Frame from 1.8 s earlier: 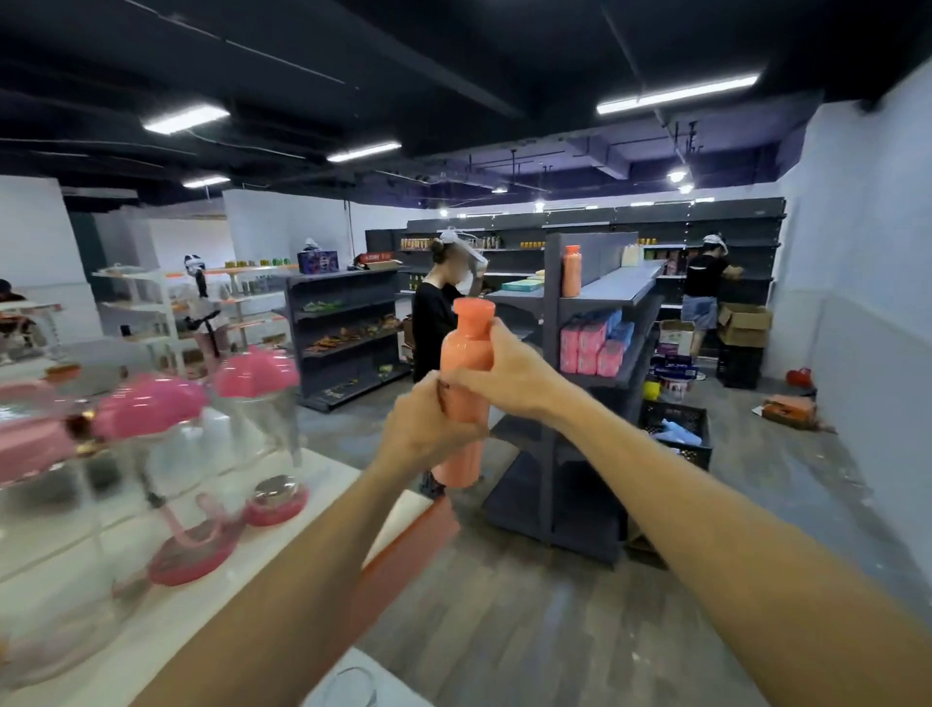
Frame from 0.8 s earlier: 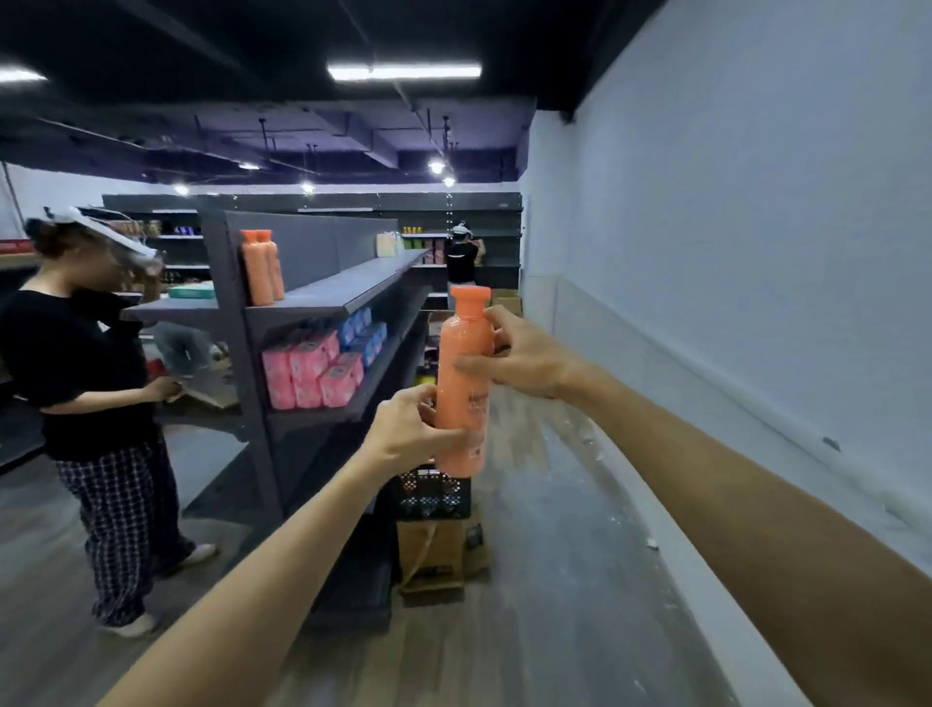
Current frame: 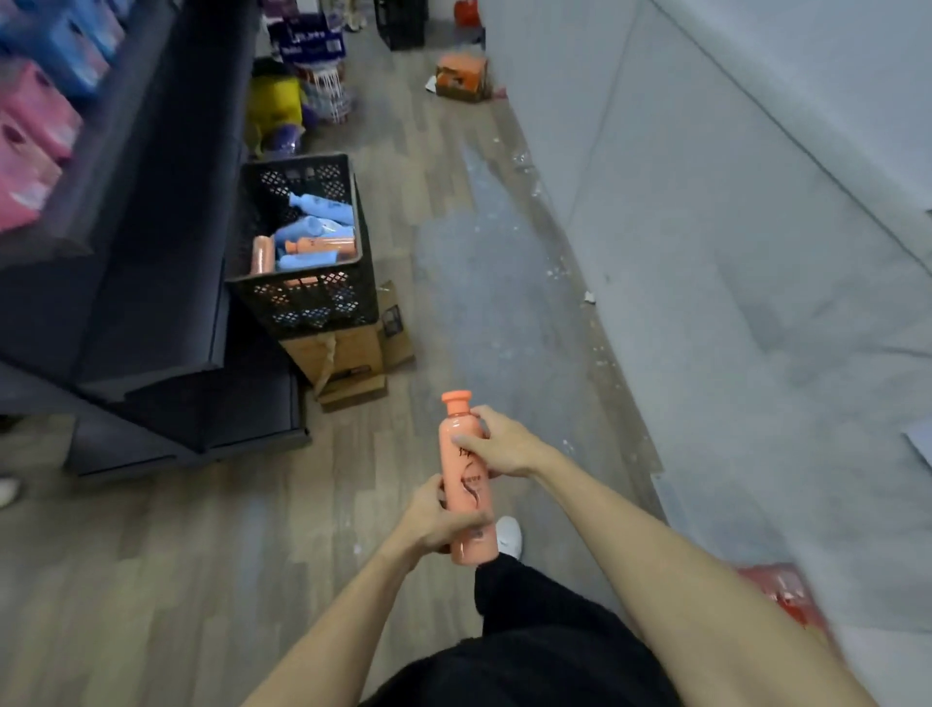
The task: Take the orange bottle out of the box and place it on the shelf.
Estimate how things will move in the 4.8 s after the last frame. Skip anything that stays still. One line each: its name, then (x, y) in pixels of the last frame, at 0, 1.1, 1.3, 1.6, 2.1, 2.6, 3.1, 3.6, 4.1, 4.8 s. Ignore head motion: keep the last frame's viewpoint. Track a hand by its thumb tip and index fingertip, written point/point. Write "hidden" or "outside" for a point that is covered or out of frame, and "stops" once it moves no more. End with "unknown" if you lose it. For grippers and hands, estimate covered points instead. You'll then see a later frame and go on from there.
orange shampoo bottle: (466, 478) (398, 137) (351, 107) (252, 54) outside outside outside outside outside outside
left hand: (488, 521)/(466, 494) (411, 145)/(399, 151) (371, 113)/(356, 119) (288, 73)/(264, 75) outside outside outside outside outside outside
right hand: (455, 437)/(463, 423) (383, 110)/(390, 114) (330, 83)/(332, 87) (229, 27)/(212, 26) outside outside outside outside outside outside

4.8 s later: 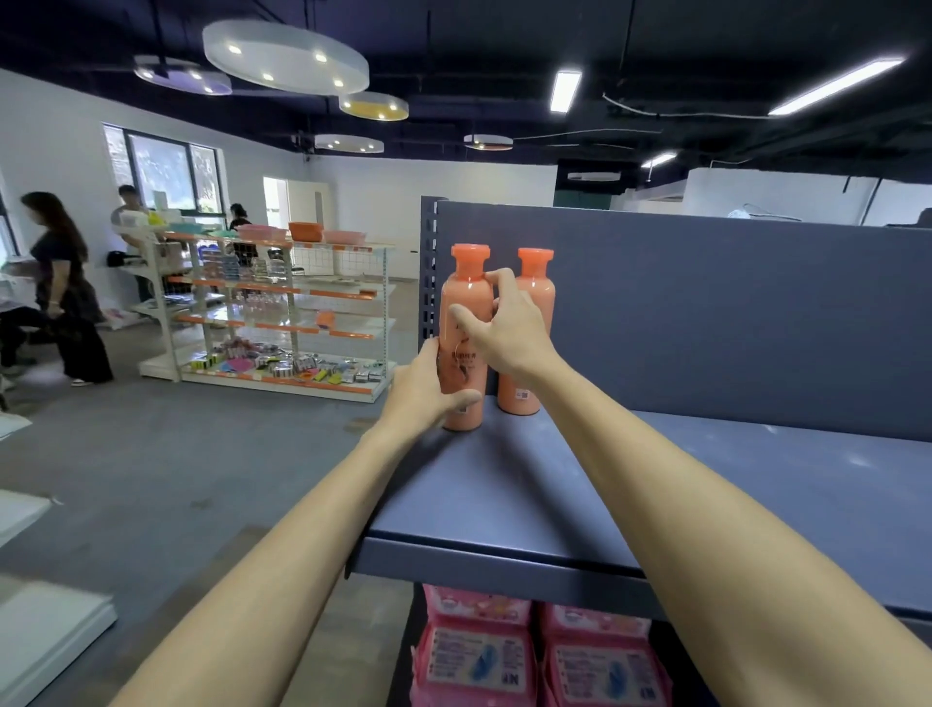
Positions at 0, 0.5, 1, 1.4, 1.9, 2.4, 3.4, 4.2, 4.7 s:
left hand: (477, 395)/(448, 354) (500, 384)/(473, 339) outside outside outside outside outside outside outside
right hand: (455, 307)/(479, 287) (542, 332)/(549, 309) outside outside outside outside outside outside outside

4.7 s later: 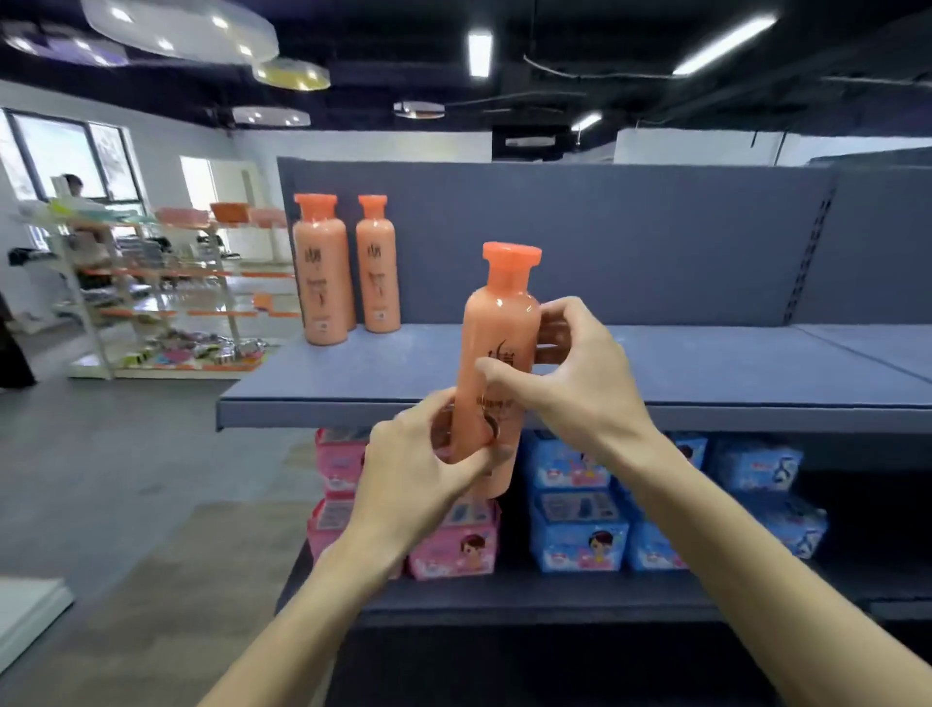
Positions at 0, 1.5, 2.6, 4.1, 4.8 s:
orange shampoo bottle: (495, 372) (366, 272) (370, 272) hidden hidden
left hand: (515, 447)/(492, 400) (373, 307)/(348, 293) (372, 307)/(354, 295) outside outside
right hand: (483, 370)/(521, 334) (352, 258)/(371, 224) (353, 258)/(375, 221) outside outside

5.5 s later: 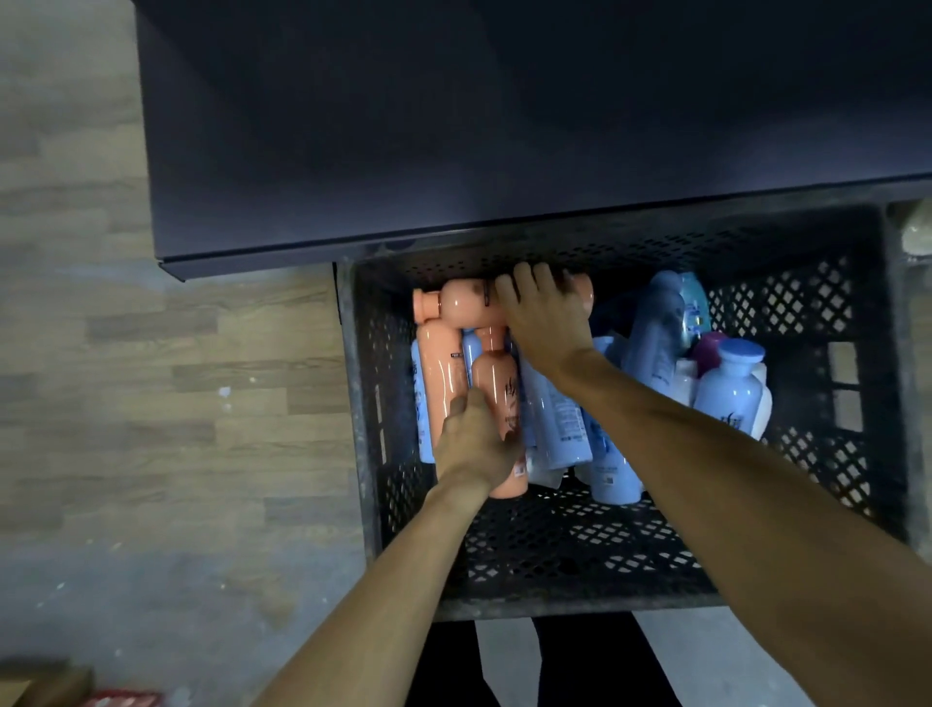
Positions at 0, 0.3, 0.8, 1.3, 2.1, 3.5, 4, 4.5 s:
left hand: (515, 432)/(490, 402) (526, 409)/(506, 377) (813, 453)/(773, 256) unknown
right hand: (536, 318)/(519, 301) (506, 354)/(541, 301) (857, 284)/(898, 73) unknown

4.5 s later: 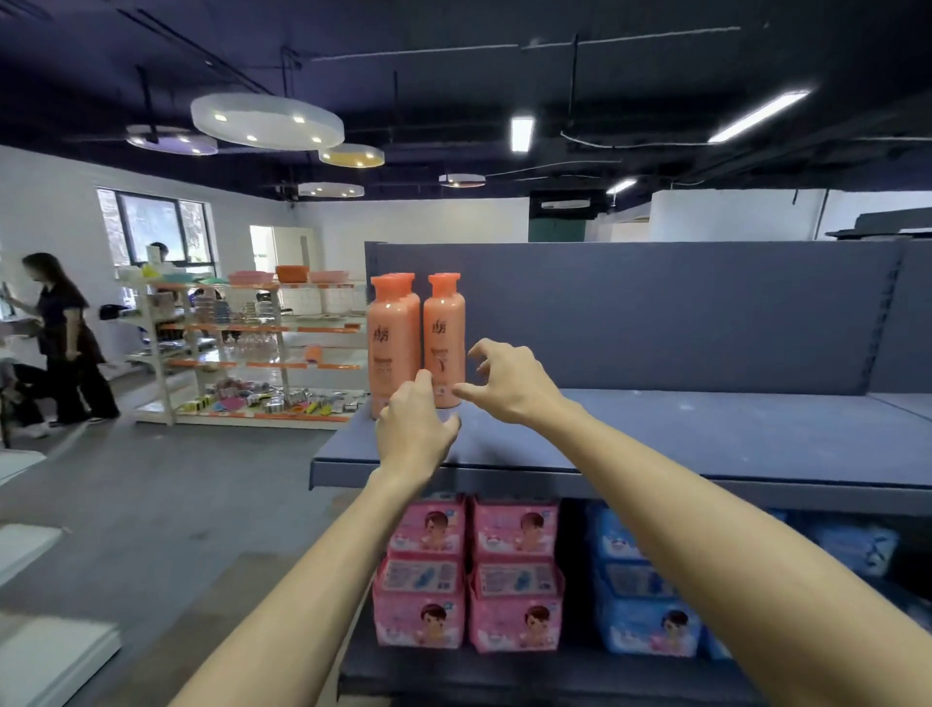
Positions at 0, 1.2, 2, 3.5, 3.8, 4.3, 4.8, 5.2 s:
orange shampoo bottle: outside outside outside (581, 700) (522, 521) (440, 367) (440, 359) (438, 345)
left hand: (455, 406)/(430, 391) outside outside outside (559, 589)/(513, 554) (469, 409)/(418, 379) (461, 390)/(424, 366) (457, 382)/(420, 358)
right hand: (454, 387)/(472, 359) outside outside (567, 689)/(582, 633) (507, 526)/(535, 466) (416, 352)/(446, 308) (424, 341)/(445, 306) (423, 339)/(443, 306)

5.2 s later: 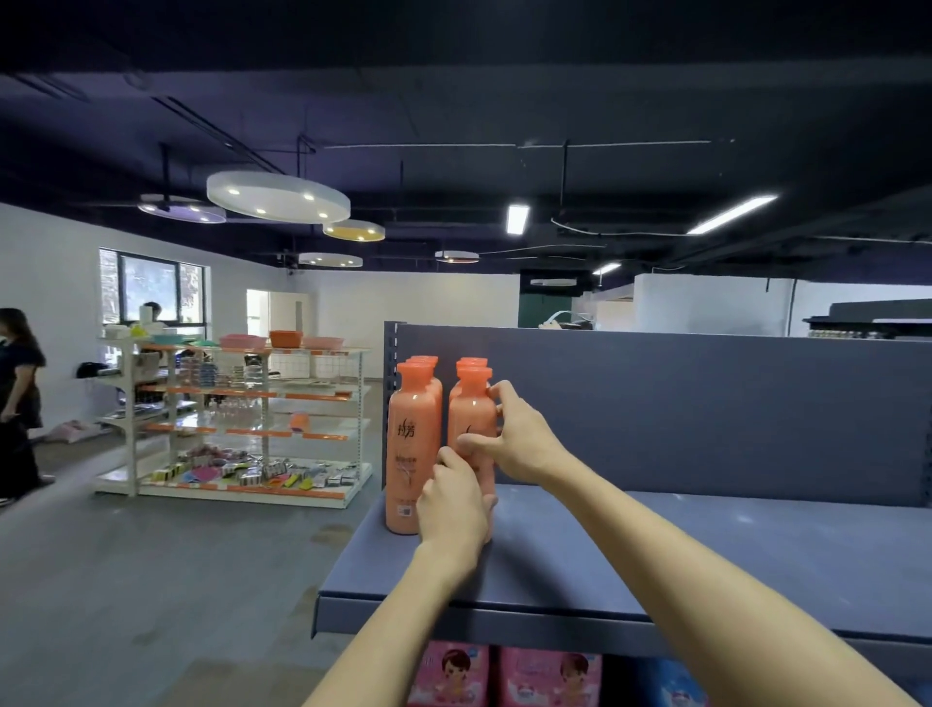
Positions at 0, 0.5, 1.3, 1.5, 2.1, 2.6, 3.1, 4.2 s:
left hand: (493, 490)/(450, 459) (490, 480)/(454, 454) (498, 544)/(475, 510) (560, 664)/(541, 626) outside outside outside outside
right hand: (457, 439)/(479, 400) (455, 434)/(479, 396) (516, 470)/(527, 454) (567, 605)/(574, 572) outside outside outside outside

